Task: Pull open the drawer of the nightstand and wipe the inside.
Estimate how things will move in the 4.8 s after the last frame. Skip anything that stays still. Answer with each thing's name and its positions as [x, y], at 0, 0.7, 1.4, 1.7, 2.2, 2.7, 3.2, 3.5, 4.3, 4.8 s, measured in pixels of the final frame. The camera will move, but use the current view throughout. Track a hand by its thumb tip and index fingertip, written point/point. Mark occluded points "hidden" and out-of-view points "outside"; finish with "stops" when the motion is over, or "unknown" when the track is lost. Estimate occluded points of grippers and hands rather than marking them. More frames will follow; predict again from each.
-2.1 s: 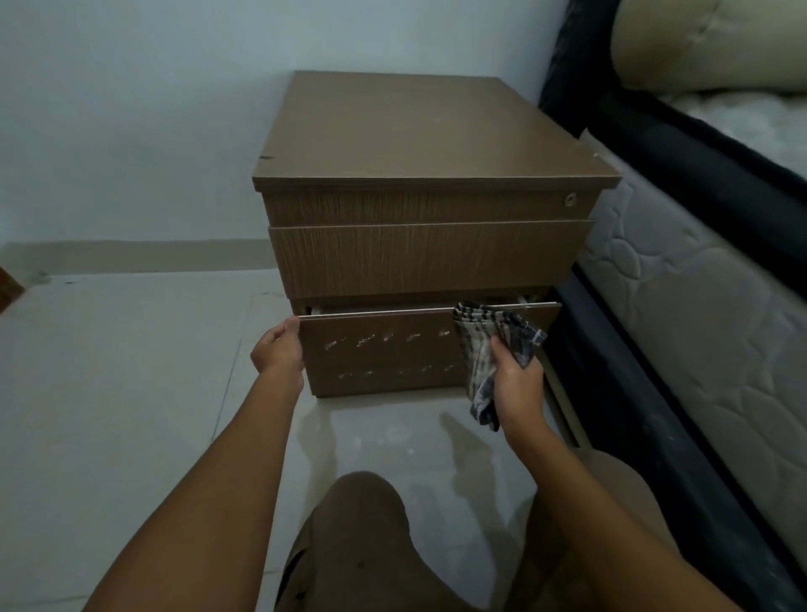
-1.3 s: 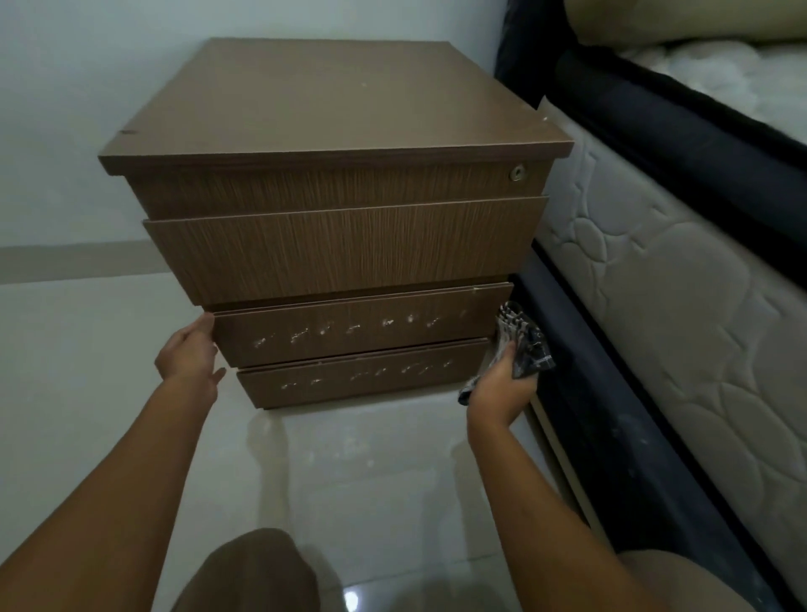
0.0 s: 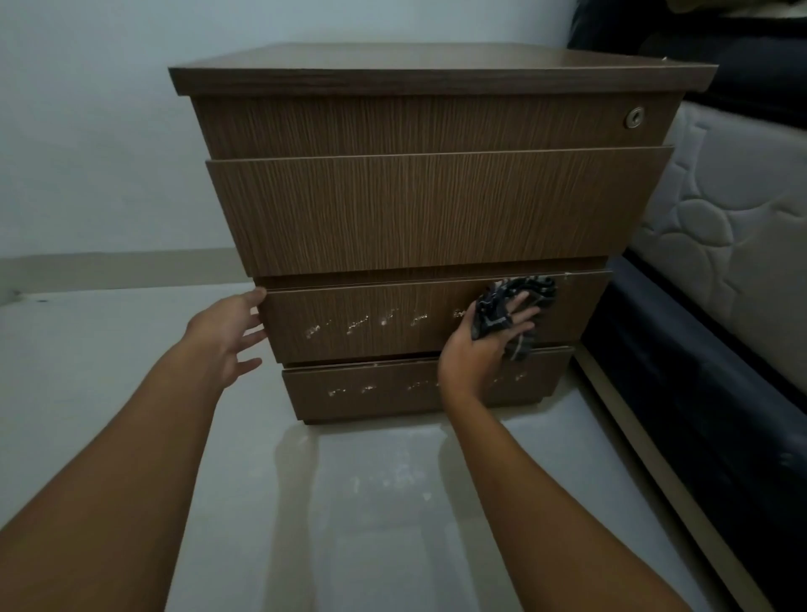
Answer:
black and white plaid rag: [511, 309] [305, 334] [279, 386] [284, 348] [358, 419] [455, 427] [529, 424] [616, 390] [532, 380] [438, 391]
brown wooden drawer: [424, 385] [424, 385] [424, 385] [424, 385] [424, 385] [422, 388] [436, 389] [440, 407] [435, 411] [412, 411]
left hand: [264, 292]/[259, 299] [258, 291]/[266, 300] [256, 289]/[259, 299] [259, 289]/[256, 300] [268, 356]/[272, 369] [294, 362]/[292, 381] [298, 365]/[287, 377] [296, 382]/[288, 396] [292, 392]/[282, 402] [291, 390]/[284, 403]
right hand: [470, 303]/[528, 293] [265, 354]/[306, 306] [260, 399]/[253, 398] [257, 351]/[253, 352] [362, 389]/[365, 388] [463, 398]/[470, 397] [539, 403]/[537, 402] [601, 408]/[612, 394] [516, 400]/[525, 372] [426, 414]/[434, 381]

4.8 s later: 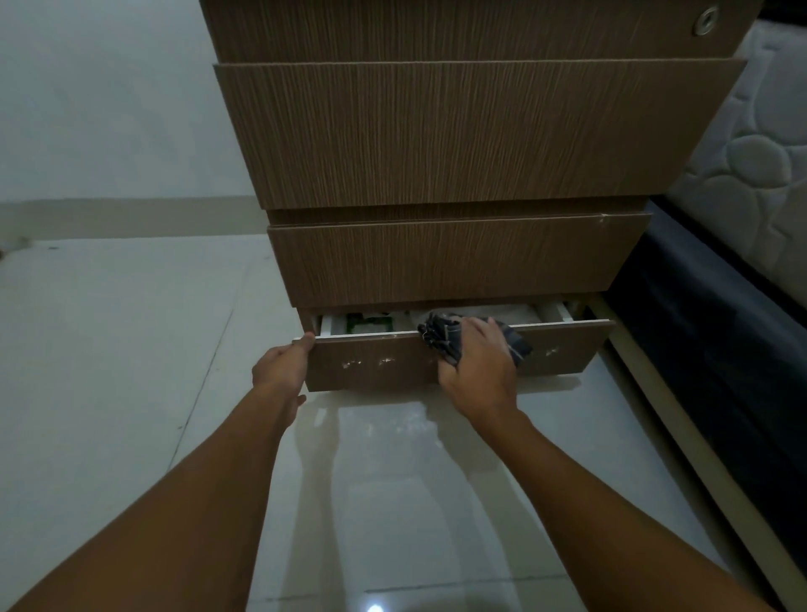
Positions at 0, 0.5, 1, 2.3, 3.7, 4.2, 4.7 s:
black and white plaid rag: [456, 338] [322, 342] [274, 323] [505, 355] [533, 333] [433, 335] [326, 346]
brown wooden drawer: [429, 358] [452, 354] [452, 355] [445, 339] [436, 325] stops
left hand: [306, 334]/[299, 348] [261, 346]/[303, 352] [253, 355]/[299, 357] [302, 323]/[303, 332] [309, 319]/[302, 324] stops
right hand: [444, 360]/[452, 328] [317, 358]/[325, 330] [269, 330]/[270, 341] [501, 354]/[506, 345] [505, 322]/[535, 327] [401, 332]/[447, 324] [294, 352]/[336, 325]

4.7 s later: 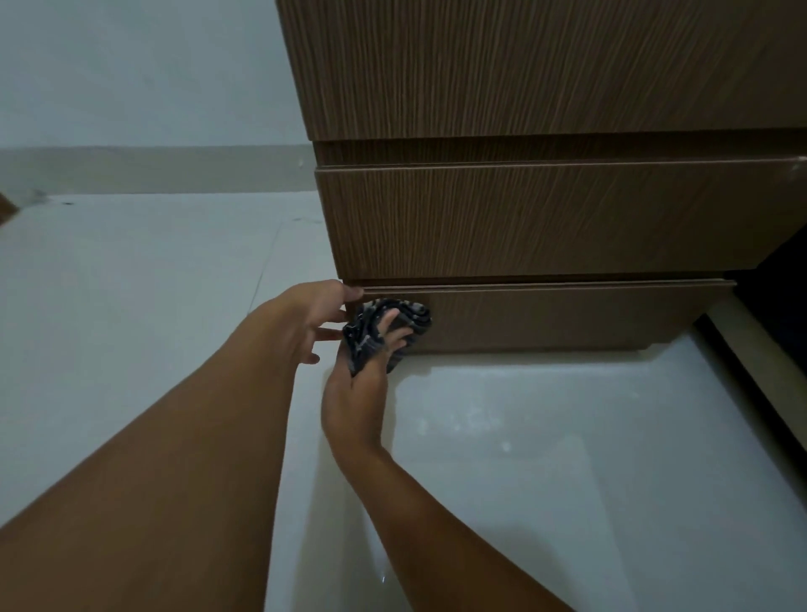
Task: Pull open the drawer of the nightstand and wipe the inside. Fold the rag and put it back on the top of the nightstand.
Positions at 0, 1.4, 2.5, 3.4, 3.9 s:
black and white plaid rag: [381, 331] [328, 336] hidden outside outside
left hand: [360, 292]/[351, 303] [291, 288]/[315, 316] unknown
right hand: [340, 335]/[397, 305] [337, 313]/[338, 306] unknown

